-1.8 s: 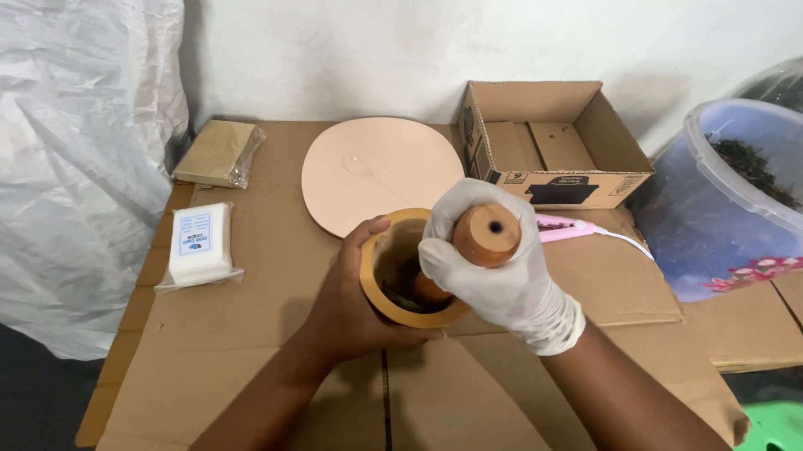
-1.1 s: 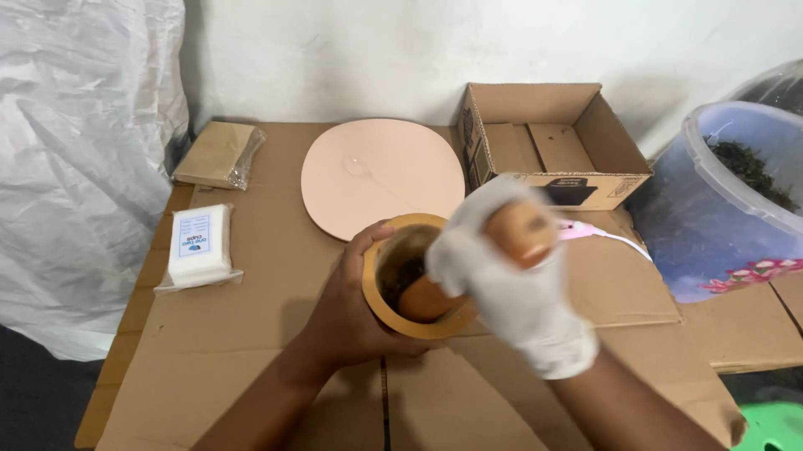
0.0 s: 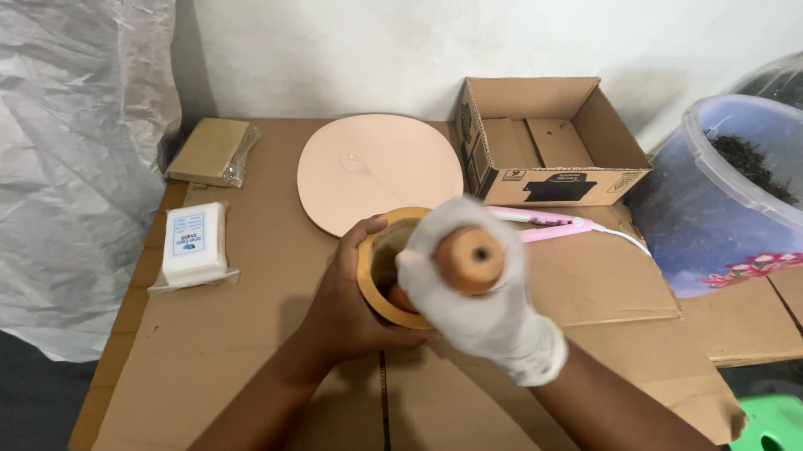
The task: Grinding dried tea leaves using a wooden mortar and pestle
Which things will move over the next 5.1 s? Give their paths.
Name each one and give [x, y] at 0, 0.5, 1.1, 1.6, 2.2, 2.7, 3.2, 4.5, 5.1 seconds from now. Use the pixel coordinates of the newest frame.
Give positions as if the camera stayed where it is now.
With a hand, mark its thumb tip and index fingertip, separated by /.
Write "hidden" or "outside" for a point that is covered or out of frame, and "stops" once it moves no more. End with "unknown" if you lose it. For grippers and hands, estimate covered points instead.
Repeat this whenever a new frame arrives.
wooden mortar: [408, 268] [401, 271] [403, 269] [397, 270] [427, 273] [406, 258] [406, 261] [404, 259] [393, 259]
wooden pestle: [445, 273] [413, 224] [409, 216] [407, 226] [547, 251] [476, 233] [466, 237] [469, 231] [430, 265]
left hand: [427, 342]/[380, 224] [426, 332]/[369, 220] [422, 332]/[373, 219] [421, 327]/[370, 220] [438, 340]/[394, 235] [429, 322]/[368, 231] [427, 329]/[370, 237] [427, 323]/[365, 234] [420, 324]/[359, 232]
right hand: [406, 249]/[418, 254] [377, 194]/[391, 197] [376, 176]/[394, 180] [368, 195]/[381, 194] [545, 227]/[563, 238] [468, 213]/[488, 208] [439, 205]/[445, 210] [476, 195]/[489, 232] [401, 238]/[420, 245]

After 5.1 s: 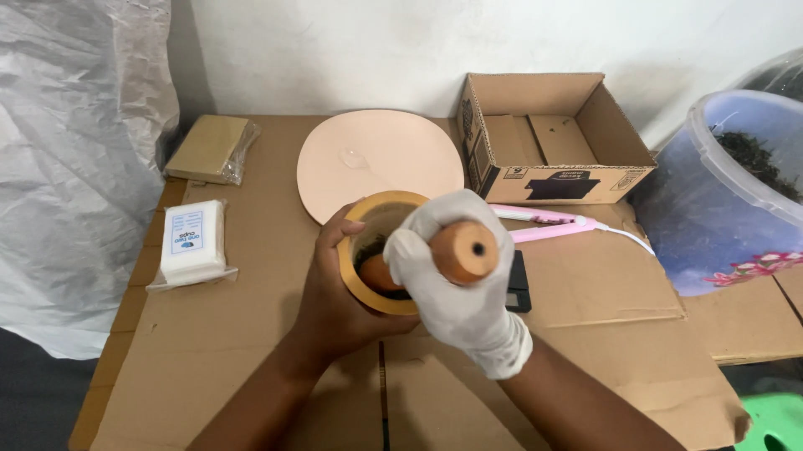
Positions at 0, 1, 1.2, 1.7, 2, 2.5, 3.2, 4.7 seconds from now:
wooden mortar: [393, 254] [384, 263] [405, 261] [408, 262] [408, 258] [402, 261] [380, 271] [395, 258]
wooden pestle: [429, 261] [402, 238] [432, 201] [434, 210] [488, 218] [449, 243] [394, 240] [384, 215]
left hand: [420, 320]/[358, 227] [414, 324]/[349, 218] [423, 325]/[364, 227] [431, 326]/[369, 232] [422, 328]/[369, 230] [418, 331]/[369, 236] [423, 325]/[351, 215] [430, 304]/[349, 212]
right hand: [400, 233]/[419, 240] [361, 207]/[376, 207] [404, 159]/[420, 160] [426, 149]/[434, 162] [483, 170]/[499, 174] [417, 206]/[433, 206] [347, 213]/[363, 212] [367, 193]/[381, 194]

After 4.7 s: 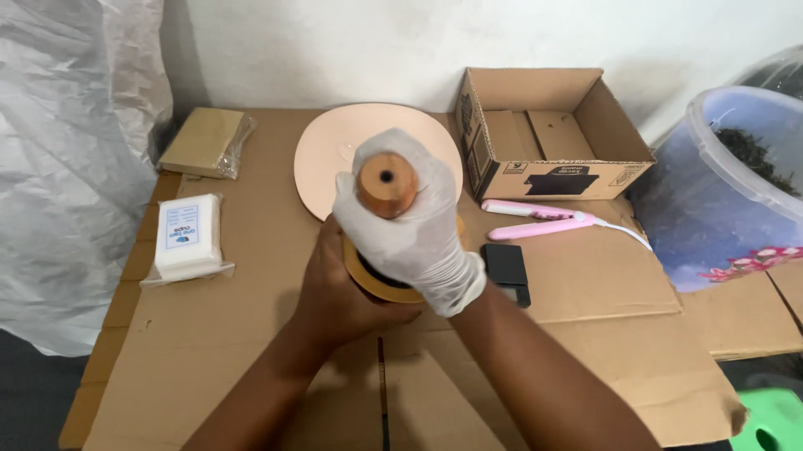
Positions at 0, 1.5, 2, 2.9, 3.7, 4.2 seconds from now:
wooden pestle: [388, 208] [439, 208] [403, 193] [408, 207] [453, 214] [435, 210]
left hand: [431, 300]/[350, 207] [422, 304]/[354, 218] [423, 305]/[358, 224] [418, 296]/[351, 216] [424, 303]/[329, 188] [437, 306]/[364, 197]
right hand: [370, 186]/[384, 187] [412, 171]/[427, 175] [376, 140]/[400, 152] [371, 171]/[393, 175] [422, 167]/[441, 173] [404, 175]/[416, 174]

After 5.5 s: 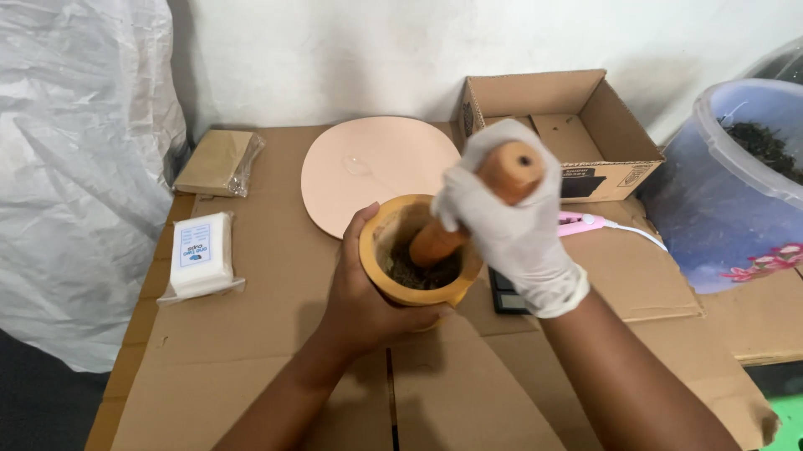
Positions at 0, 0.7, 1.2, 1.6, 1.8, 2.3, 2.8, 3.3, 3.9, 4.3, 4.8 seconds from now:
wooden mortar: [420, 252] [418, 255] [417, 260] [411, 264] [417, 258] [413, 259] [411, 261] [412, 254] [405, 260] [413, 260] [413, 259]
wooden pestle: [474, 205] [472, 242] [492, 248] [427, 226] [480, 232] [445, 203] [434, 199] [495, 212] [427, 251] [474, 226] [446, 242]
left hand: [443, 315]/[372, 208] [440, 319]/[369, 210] [446, 328]/[370, 213] [446, 322]/[367, 217] [444, 321]/[368, 213] [444, 319]/[369, 215] [442, 319]/[364, 217] [438, 314]/[363, 214] [439, 319]/[362, 212] [440, 329]/[339, 209] [444, 323]/[352, 209]
right hand: [446, 172]/[466, 158] [447, 224]/[454, 215] [455, 231]/[484, 235] [383, 192]/[408, 202] [442, 201]/[466, 199] [410, 158]/[432, 168] [399, 160]/[417, 151] [466, 169]/[490, 177] [385, 232]/[399, 236] [435, 193]/[458, 208] [402, 214]/[427, 219]

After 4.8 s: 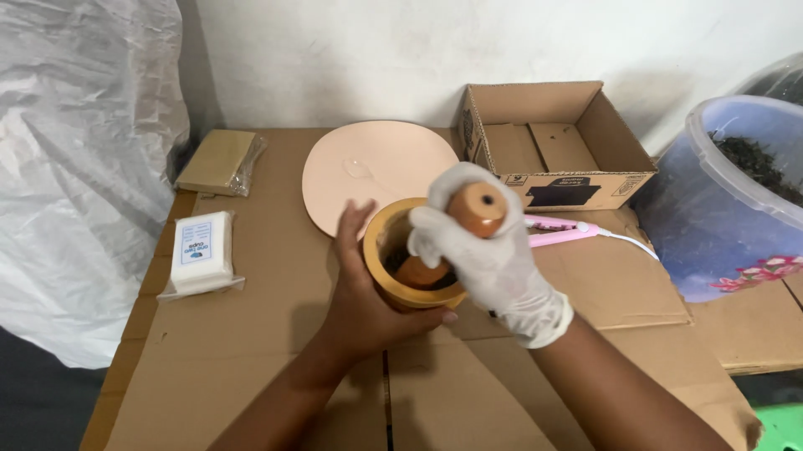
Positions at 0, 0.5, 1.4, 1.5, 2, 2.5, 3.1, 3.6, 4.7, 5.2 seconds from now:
wooden pestle: [452, 238] [432, 230] [460, 228] [462, 218] [462, 238] [467, 245] [447, 247] [447, 239] [459, 216] [469, 225]
left hand: [445, 319]/[358, 206] [450, 315]/[370, 214] [450, 314]/[380, 211] [451, 313]/[381, 212] [448, 315]/[380, 212] [447, 316]/[379, 214] [445, 317]/[376, 215] [450, 315]/[380, 214] [446, 315]/[379, 217] [446, 315]/[374, 217]
right hand: [409, 210]/[433, 216] [386, 206]/[404, 210] [420, 199]/[434, 201] [425, 175]/[446, 186] [422, 214]/[443, 214] [442, 219]/[462, 221] [398, 232]/[421, 235] [400, 211]/[424, 215] [440, 172]/[458, 186] [440, 183]/[461, 194]

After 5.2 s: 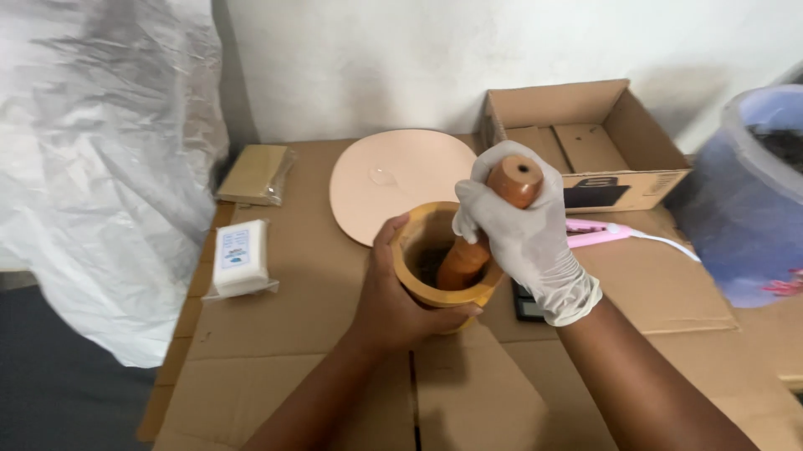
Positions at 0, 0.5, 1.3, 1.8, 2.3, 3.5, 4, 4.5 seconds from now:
wooden pestle: [489, 223] [475, 245] [507, 229] [509, 227] [458, 214] [468, 245] [485, 231] [484, 226]
right hand: [460, 184]/[481, 193] [423, 234]/[439, 230] [468, 209]/[489, 214] [467, 203]/[481, 203] [420, 184]/[439, 190] [427, 221]/[446, 233] [447, 210]/[468, 217] [451, 191]/[474, 204]

